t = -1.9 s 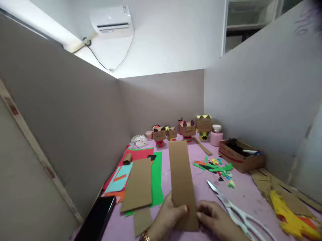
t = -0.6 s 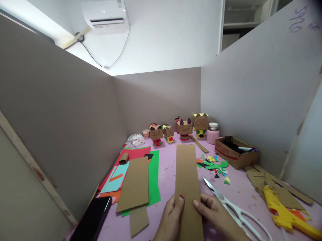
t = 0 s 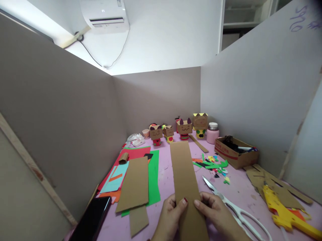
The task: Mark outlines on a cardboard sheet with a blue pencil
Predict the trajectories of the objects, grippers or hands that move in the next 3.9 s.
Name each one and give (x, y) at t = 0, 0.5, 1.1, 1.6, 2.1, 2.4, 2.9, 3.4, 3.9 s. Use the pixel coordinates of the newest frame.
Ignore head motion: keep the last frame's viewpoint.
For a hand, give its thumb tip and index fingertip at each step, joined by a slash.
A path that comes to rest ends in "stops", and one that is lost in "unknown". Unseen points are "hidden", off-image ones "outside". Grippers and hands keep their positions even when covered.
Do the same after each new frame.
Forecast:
wide rectangular cardboard sheet: (186, 187) (183, 188) (180, 190) (178, 190) (178, 188) (178, 190) (172, 190) (178, 192) (180, 189)
left hand: (187, 200)/(191, 199) (188, 202)/(191, 199) (191, 207)/(192, 201) (191, 208)/(192, 202) (188, 203)/(192, 200) (187, 200)/(191, 198) (179, 192)/(178, 186) (176, 191)/(174, 185) (170, 185)/(167, 180)
right hand: (195, 201)/(193, 207) (194, 202)/(192, 206) (193, 202)/(194, 207) (194, 202)/(195, 205) (195, 194)/(195, 204) (195, 195)/(194, 205) (197, 196)/(193, 193) (201, 188)/(194, 189) (203, 184)/(198, 187)

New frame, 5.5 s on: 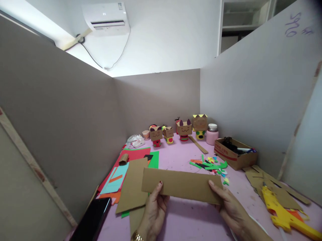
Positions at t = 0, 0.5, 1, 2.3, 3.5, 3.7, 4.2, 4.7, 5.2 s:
wide rectangular cardboard sheet: (182, 185) (169, 194) (171, 195) (179, 188) (183, 237) outside outside (195, 228) (189, 192)
white scissors: (231, 208) (231, 208) (231, 208) (231, 208) (231, 208) (231, 208) (228, 207) (229, 193) (230, 191)
left hand: (162, 184)/(157, 178) (178, 193)/(174, 187) (180, 197)/(176, 189) (150, 179)/(146, 173) (135, 226)/(137, 220) (138, 240)/(138, 238) unknown
right hand: (209, 180)/(204, 177) (198, 195)/(192, 192) (195, 198)/(190, 193) (202, 184)/(199, 184) (213, 203)/(219, 215) outside (243, 230)/(234, 210) (240, 208)/(231, 197) (231, 197)/(226, 191)

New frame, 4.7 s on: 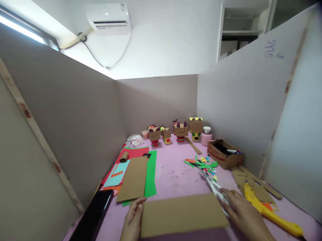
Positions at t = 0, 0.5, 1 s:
wide rectangular cardboard sheet: (184, 214) (181, 186) (178, 191)
white scissors: (214, 187) (217, 187) (210, 177)
left hand: (145, 202)/(145, 200) (145, 180)/(148, 181) (149, 176)/(150, 177)
right hand: (223, 200)/(217, 191) (218, 192)/(214, 187) (219, 187)/(218, 182)

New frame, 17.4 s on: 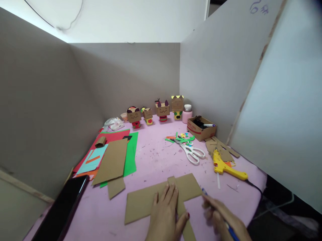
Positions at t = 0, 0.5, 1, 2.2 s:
blue pencil: (221, 217) (200, 189) (197, 189) (216, 220)
right hand: (211, 210)/(202, 199) (183, 181)/(183, 185) (181, 179)/(181, 185) (193, 204)/(195, 211)

